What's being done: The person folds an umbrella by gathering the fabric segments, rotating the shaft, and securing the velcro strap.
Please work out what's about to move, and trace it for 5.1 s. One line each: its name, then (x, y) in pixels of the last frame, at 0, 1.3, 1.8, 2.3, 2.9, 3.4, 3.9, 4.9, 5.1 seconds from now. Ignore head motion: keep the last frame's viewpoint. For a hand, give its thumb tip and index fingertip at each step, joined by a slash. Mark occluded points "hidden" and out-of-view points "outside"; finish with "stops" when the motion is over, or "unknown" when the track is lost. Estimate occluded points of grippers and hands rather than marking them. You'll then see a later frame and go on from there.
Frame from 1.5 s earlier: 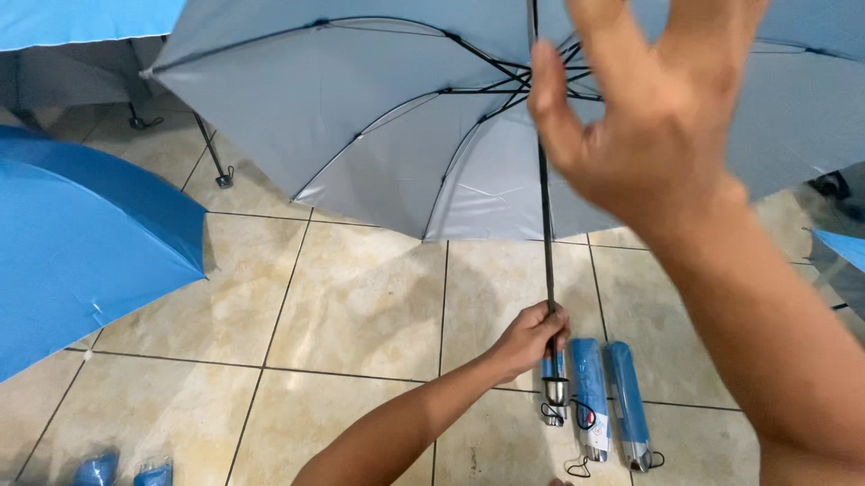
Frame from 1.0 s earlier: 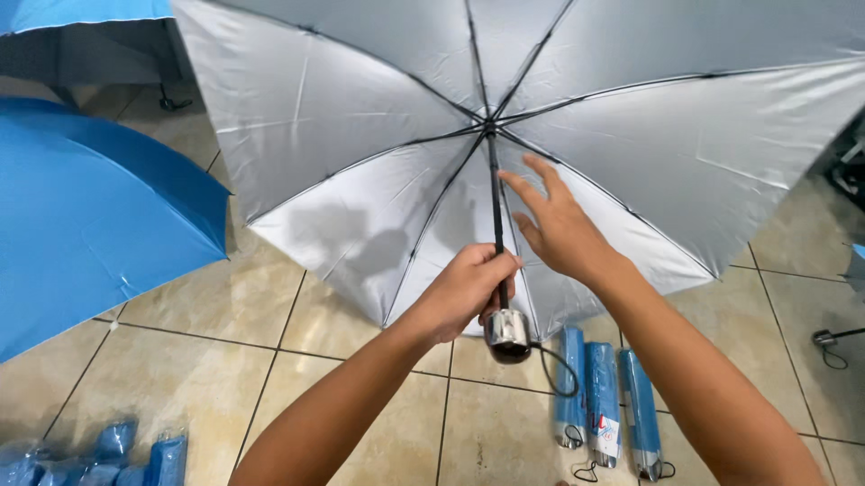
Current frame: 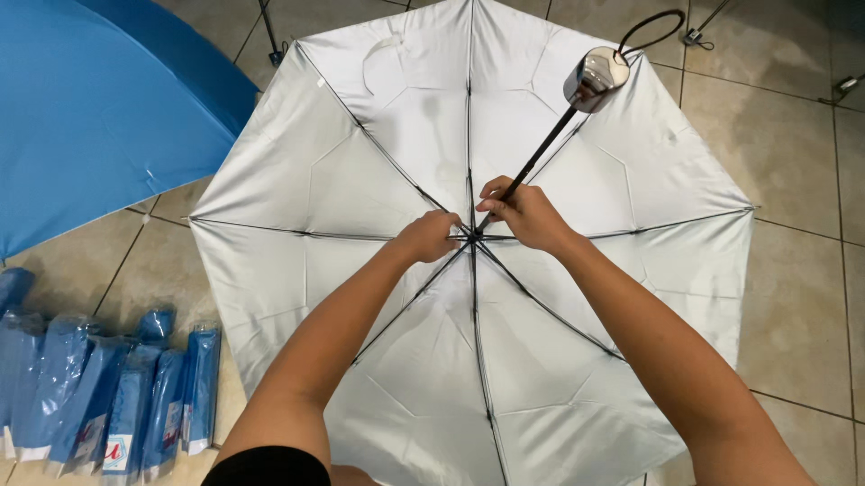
silver-lined folding umbrella: (473, 235) (485, 247) (481, 245) (501, 242) (501, 243) (504, 237) (505, 231) (488, 244) (485, 247)
left hand: (458, 250)/(461, 233) (491, 254)/(483, 251) (492, 245)/(486, 246) (502, 239)/(491, 239) (502, 262)/(494, 239) (481, 338)/(473, 318) (484, 285)/(481, 285) (485, 247)/(479, 252) (482, 254)/(479, 255)
right hand: (486, 210)/(485, 205) (483, 231)/(483, 232) (485, 233)/(490, 239) (494, 222)/(507, 226) (509, 209)/(512, 210) (519, 200)/(521, 202) (515, 209)/(515, 207) (481, 239)/(486, 235) (480, 244)/(483, 234)

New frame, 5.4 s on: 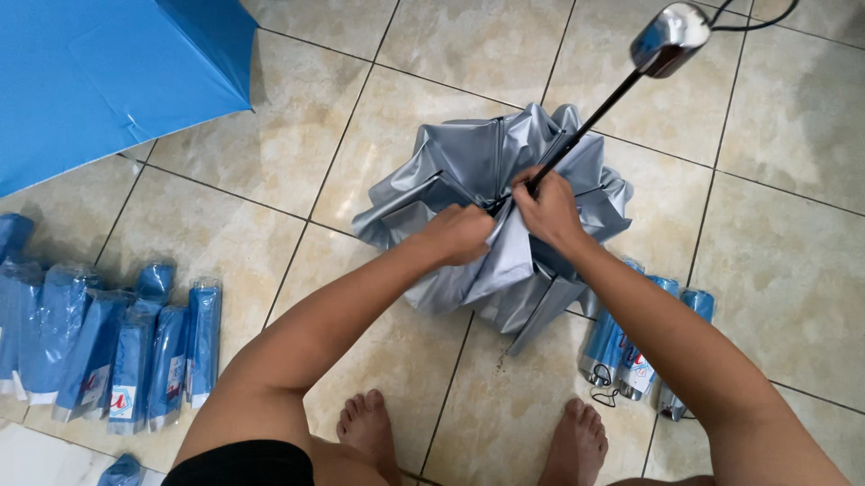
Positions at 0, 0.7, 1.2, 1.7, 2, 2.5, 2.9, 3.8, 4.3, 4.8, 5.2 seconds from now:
silver-lined folding umbrella: (506, 213) (522, 204) (517, 210) (533, 206) (535, 203) (547, 210) (546, 207) (545, 210) (545, 211) (536, 204) (539, 201)
left hand: (492, 252)/(483, 247) (482, 204)/(462, 210) (486, 237)/(496, 204) (489, 234)/(487, 223) (505, 229)/(502, 218) (462, 208)/(466, 198) (442, 213)/(465, 203) (469, 216)/(462, 203) (472, 213)/(457, 203) (490, 252)/(521, 209) (493, 249)/(503, 205)
right hand: (519, 190)/(514, 190) (548, 174)/(555, 184) (505, 205)/(513, 188) (536, 173)/(542, 180) (539, 182)/(548, 188) (536, 202)/(547, 202) (543, 195)/(552, 198) (531, 214)/(542, 214) (542, 207)/(553, 210) (522, 215)/(531, 204) (544, 192)/(554, 189)

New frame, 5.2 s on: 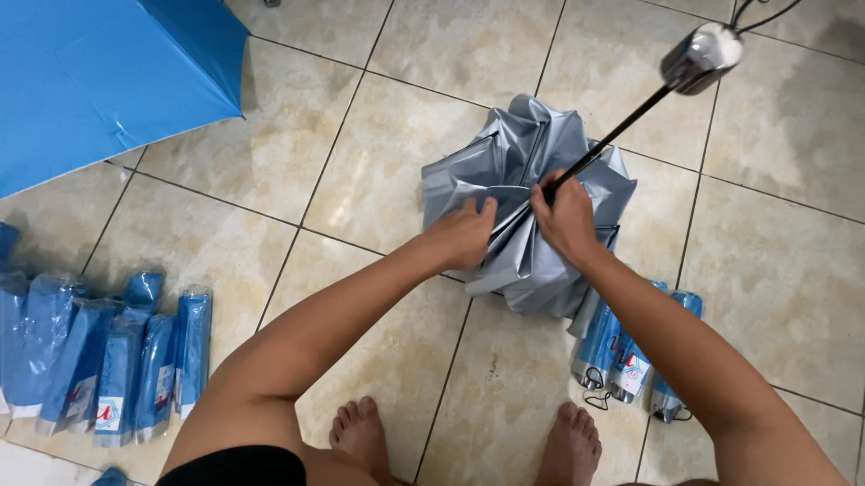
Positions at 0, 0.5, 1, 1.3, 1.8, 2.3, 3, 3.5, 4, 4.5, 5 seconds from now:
silver-lined folding umbrella: (530, 205) (534, 205) (533, 205) (545, 205) (532, 215) (531, 217) (532, 221) (527, 229) (536, 226) (530, 234) (532, 232)
left hand: (484, 253)/(494, 209) (485, 251)/(481, 234) (513, 243)/(519, 217) (465, 237)/(460, 227) (483, 236)/(493, 200) (504, 287)/(529, 247) (466, 240)/(457, 242) (471, 234)/(475, 205) (498, 292)/(525, 231) (496, 234)/(514, 205) (495, 217)/(467, 226)
right hand: (535, 196)/(544, 194) (547, 197)/(553, 197) (540, 200)/(548, 202) (554, 203)/(560, 200) (534, 225)/(539, 220) (527, 218)/(541, 220) (550, 216)/(558, 214) (536, 235)/(544, 233) (529, 227)/(537, 223) (528, 242)/(534, 238) (532, 245)/(540, 241)

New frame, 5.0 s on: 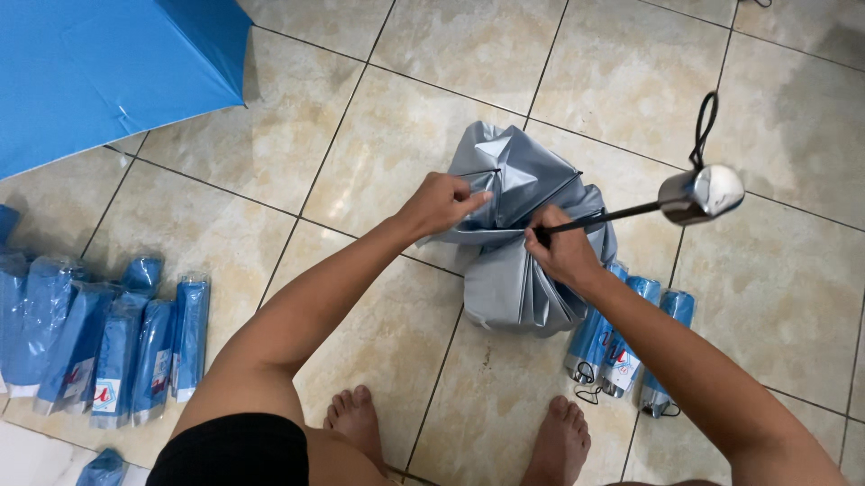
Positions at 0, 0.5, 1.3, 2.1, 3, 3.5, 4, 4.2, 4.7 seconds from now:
silver-lined folding umbrella: (527, 227) (535, 235) (547, 243) (550, 226) (555, 225) (549, 226) (550, 225) (553, 225) (558, 226)
left hand: (491, 211)/(464, 219) (486, 266)/(521, 216) (499, 242)/(522, 227) (483, 228)/(489, 228) (488, 222)/(472, 221) (474, 215)/(484, 202) (490, 228)/(503, 214) (503, 243)/(521, 214) (516, 263)/(538, 234)
right hand: (528, 240)/(535, 236) (526, 224)/(536, 228) (536, 241)/(546, 239) (556, 235)/(565, 235) (559, 228)/(568, 228) (546, 238)/(556, 237) (551, 226)/(565, 225) (553, 220)/(565, 217) (560, 219)/(580, 212)

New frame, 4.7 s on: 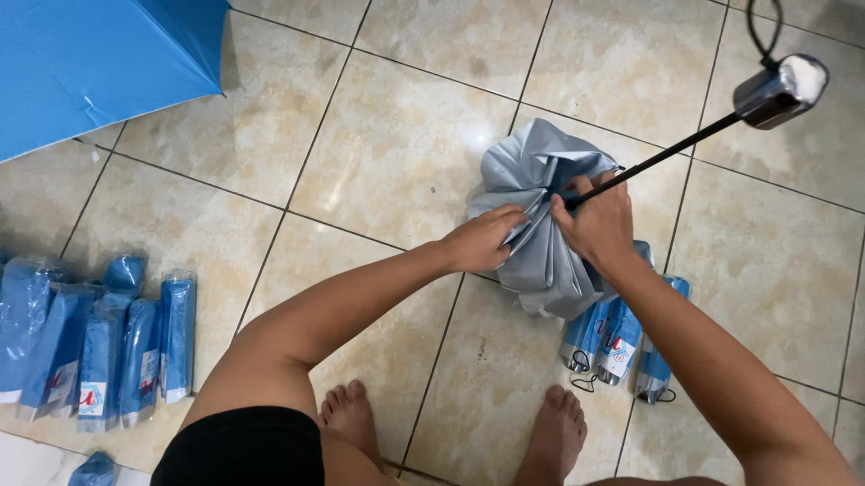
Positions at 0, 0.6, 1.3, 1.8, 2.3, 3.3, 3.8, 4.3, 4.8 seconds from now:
silver-lined folding umbrella: (551, 213) (548, 211) (556, 212) (571, 197) (578, 178) (554, 218) (559, 231) (566, 221) (569, 218)
left hand: (510, 252)/(532, 223) (531, 264)/(543, 236) (513, 255)/(489, 240) (494, 236)/(480, 217) (500, 244)/(484, 215) (496, 231)/(496, 212) (517, 239)/(550, 209) (497, 239)/(513, 223) (508, 198)/(510, 197)
right hand: (554, 206)/(574, 199) (545, 205)/(557, 186) (577, 196)/(574, 187) (618, 190)/(622, 181) (628, 180)/(637, 168) (561, 224)/(566, 220) (550, 219)/(559, 193) (564, 209)/(577, 209) (572, 204)/(585, 206)

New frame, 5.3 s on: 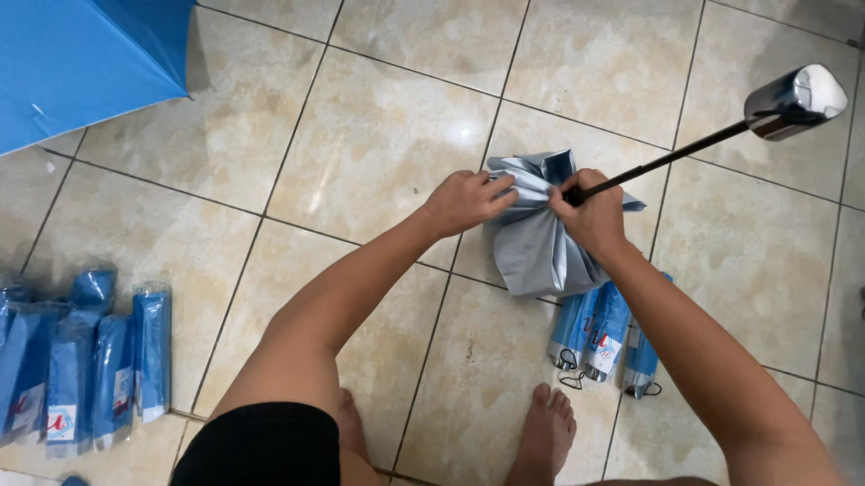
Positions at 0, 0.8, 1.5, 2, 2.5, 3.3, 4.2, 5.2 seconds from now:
left hand: (502, 202)/(516, 198) (488, 191)/(476, 184) (499, 214)/(510, 202) (503, 201)/(509, 199) (486, 200)/(495, 202) (478, 218)/(480, 217) (469, 192)/(477, 195) (460, 206)/(466, 198)
right hand: (552, 195)/(565, 198) (564, 195)/(580, 201) (565, 205)/(579, 207) (555, 210)/(569, 213) (551, 209)/(565, 210) (546, 200)/(560, 202) (540, 203)/(552, 202) (529, 214)/(541, 214)

